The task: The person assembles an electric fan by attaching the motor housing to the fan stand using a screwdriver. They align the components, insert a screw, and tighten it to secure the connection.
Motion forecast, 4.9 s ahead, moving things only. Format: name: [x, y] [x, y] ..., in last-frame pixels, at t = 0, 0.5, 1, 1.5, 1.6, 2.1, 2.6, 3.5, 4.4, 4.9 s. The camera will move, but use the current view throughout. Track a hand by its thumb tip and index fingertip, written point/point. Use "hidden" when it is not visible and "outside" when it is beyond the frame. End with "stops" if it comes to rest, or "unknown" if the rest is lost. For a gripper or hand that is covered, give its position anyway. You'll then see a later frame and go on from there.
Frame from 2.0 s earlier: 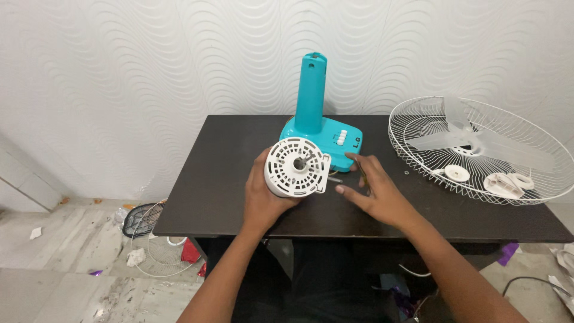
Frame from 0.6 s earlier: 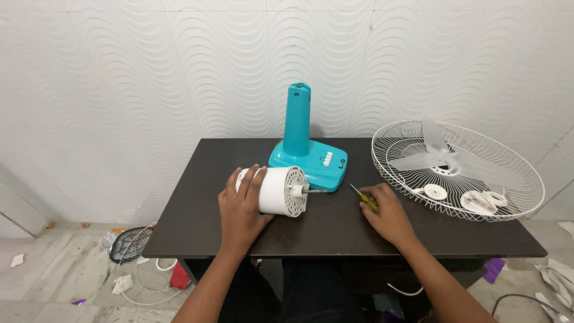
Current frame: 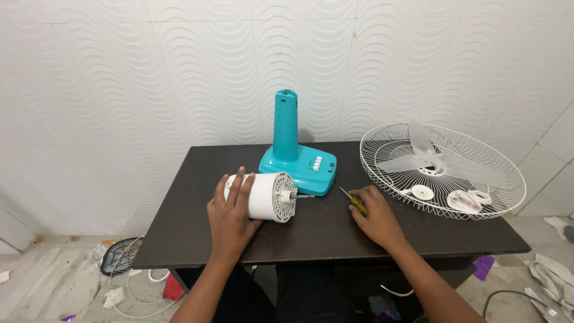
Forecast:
white fan motor housing: [262, 196] [267, 194] [266, 195] [260, 192] [260, 191] [236, 185] [234, 182] [247, 185] stops
white plastic neck bracket: [463, 202] [463, 202] [463, 202] [463, 202] [463, 202] [463, 202] [465, 199] [313, 200] [308, 192] [304, 193]
left hand: [263, 223]/[253, 176] [263, 221]/[255, 176] [263, 221]/[255, 177] [257, 217]/[243, 175] [261, 216]/[240, 174] [260, 204]/[226, 177] [256, 199]/[226, 178] [266, 206]/[233, 181] [267, 209]/[231, 178] [267, 208]/[232, 177]
right hand: [351, 207]/[351, 195] [351, 207]/[350, 194] [350, 207]/[350, 194] [314, 161]/[321, 142] [305, 149]/[313, 131] [353, 172]/[355, 157] [464, 204]/[473, 188] [310, 204]/[318, 198] [310, 199]/[310, 188] [307, 201]/[306, 187]

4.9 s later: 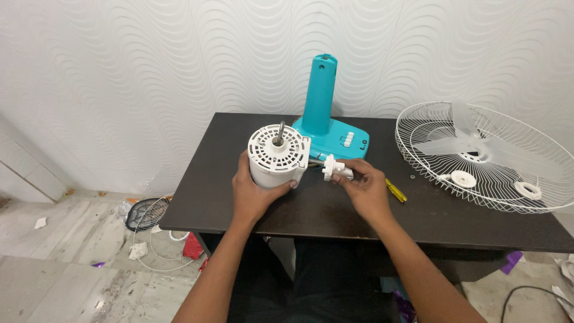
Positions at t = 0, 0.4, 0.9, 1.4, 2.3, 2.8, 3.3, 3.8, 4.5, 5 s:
white fan motor housing: [277, 157] [279, 158] [276, 158] [276, 158] [251, 163] [245, 164] [247, 164] [242, 157] [243, 156] [238, 156]
white plastic neck bracket: [336, 169] [319, 171] [317, 169] [313, 170] [288, 166] [278, 173] [279, 177] [282, 178] [287, 176] [278, 169]
left hand: [294, 182]/[260, 147] [296, 183]/[262, 147] [295, 185]/[260, 146] [294, 185]/[263, 147] [273, 184]/[237, 142] [245, 184]/[227, 141] [226, 178]/[231, 145] [282, 191]/[288, 156] [278, 188]/[290, 157] [276, 190]/[284, 155]
right hand: [334, 178]/[334, 164] [318, 176]/[317, 165] [314, 177]/[315, 164] [312, 178]/[311, 166] [294, 174]/[291, 163] [285, 184]/[284, 174] [287, 184]/[284, 175] [291, 189]/[285, 176] [306, 100]/[331, 76] [306, 100]/[324, 73]

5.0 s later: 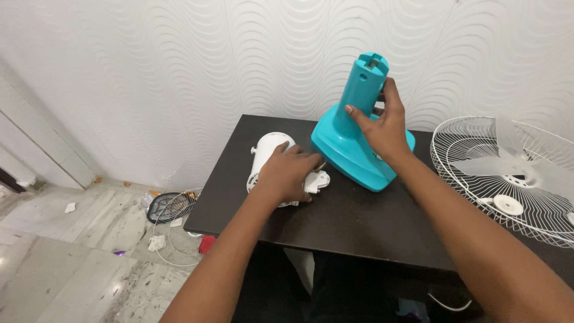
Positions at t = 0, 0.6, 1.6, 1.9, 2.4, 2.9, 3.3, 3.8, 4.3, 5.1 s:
white fan motor housing: [270, 161] [263, 168] [255, 162] [255, 161] [254, 160] [253, 159] [254, 159] [253, 161] stops
turquoise fan stand: [361, 133] [370, 127] [390, 125] [394, 114] [389, 127] [385, 128] [384, 127] [386, 130] [385, 130] [380, 127]
white plastic neck bracket: [316, 181] [295, 162] [295, 155] [297, 157] [299, 163] [297, 163] [298, 167] stops
left hand: [307, 201]/[318, 165] [291, 186]/[286, 152] [297, 180]/[284, 154] [299, 180]/[288, 157] [296, 179]/[292, 156] [296, 178]/[292, 156] [296, 179]/[294, 154] [297, 178]/[292, 158] [295, 178]/[293, 156] [296, 177]/[301, 150]
right hand: [348, 109]/[371, 81] [327, 140]/[304, 116] [336, 140]/[312, 127] [332, 137]/[309, 128] [330, 147]/[307, 138] [327, 146]/[306, 135] [324, 145]/[312, 133] [325, 143]/[312, 129] [323, 143]/[311, 131] [320, 143]/[306, 127]

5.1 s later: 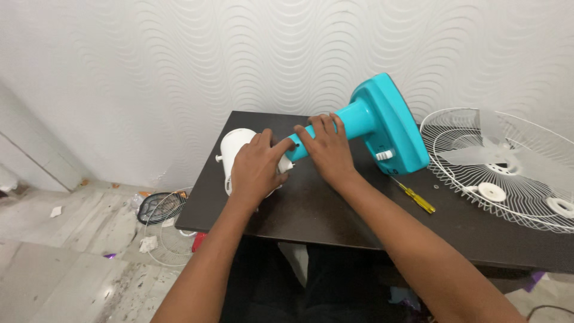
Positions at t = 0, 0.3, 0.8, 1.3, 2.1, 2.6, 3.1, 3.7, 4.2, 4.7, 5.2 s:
metal screw: hidden hidden hidden hidden hidden hidden hidden [435, 83] [297, 146] [290, 149] hidden
left hand: [286, 174]/[291, 147] [285, 175]/[291, 147] [284, 176]/[290, 147] [284, 176]/[289, 149] [283, 176]/[288, 149] [284, 175]/[289, 147] [284, 174]/[289, 147] [284, 175]/[288, 146] [283, 174]/[286, 147] [284, 175]/[281, 141] [283, 175]/[279, 142]
right hand: [310, 140]/[295, 123] [363, 166]/[357, 140] [486, 190]/[479, 180] [444, 179]/[438, 157] [423, 164]/[418, 149] [434, 166]/[423, 141] [431, 159]/[426, 144] [432, 91]/[436, 90] [303, 148]/[302, 144] [295, 150]/[294, 147] [298, 152]/[289, 149]

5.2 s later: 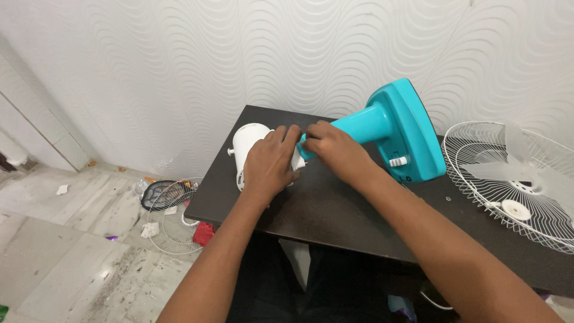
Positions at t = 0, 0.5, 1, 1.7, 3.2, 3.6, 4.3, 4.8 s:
white fan motor housing: [251, 153] [252, 154] [253, 152] [255, 152] [259, 154] [272, 160] [266, 156] [265, 154]
turquoise fan stand: [384, 126] [384, 126] [386, 126] [384, 126] [376, 127] [374, 125] [374, 125] [369, 119]
white plastic neck bracket: [298, 161] [297, 161] [299, 161] [300, 162] hidden [304, 159] [304, 159] [303, 149]
left hand: [295, 173]/[295, 139] [296, 172]/[295, 140] [298, 170]/[304, 143] [298, 173]/[307, 146] [315, 170]/[309, 147] [256, 176]/[283, 146] [280, 191]/[290, 174] [280, 178]/[291, 164]
right hand: [313, 150]/[304, 147] [306, 162]/[306, 148] [444, 189]/[448, 186] [449, 204]/[445, 202] [349, 192]/[345, 186] [353, 187]/[353, 179] [431, 150]/[419, 145] [398, 139]/[420, 135]

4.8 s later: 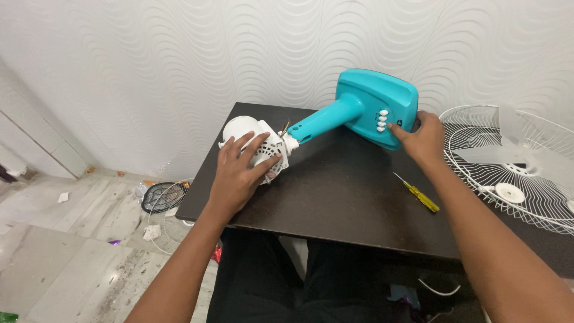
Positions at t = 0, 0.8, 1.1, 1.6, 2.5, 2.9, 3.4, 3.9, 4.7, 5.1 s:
white fan motor housing: [252, 150] [257, 149] [264, 148] [270, 150] [247, 152] [257, 150] [254, 153] [250, 145] stops
turquoise fan stand: [358, 109] [380, 133] [379, 133] [385, 134] [377, 133] stops
white plastic neck bracket: [290, 143] [292, 138] [295, 141] [301, 141] [281, 138] [288, 138] [287, 138] [286, 142] [285, 147] [285, 148]
left hand: [269, 173]/[279, 158] [269, 112]/[264, 115] [283, 117]/[266, 61] [285, 127]/[297, 106] [264, 157]/[267, 118] [283, 154]/[275, 111] [293, 141]/[289, 125] [300, 156]/[295, 133] [308, 149]/[296, 133] [310, 146]/[296, 128]
right hand: [389, 127]/[411, 121] [395, 102]/[424, 103] [391, 101]/[417, 100] [394, 100]/[418, 102] [396, 94]/[418, 100] [399, 97]/[421, 102] [400, 96]/[422, 100] [399, 95]/[422, 100] [335, 182]/[321, 178] [322, 183]/[321, 172]

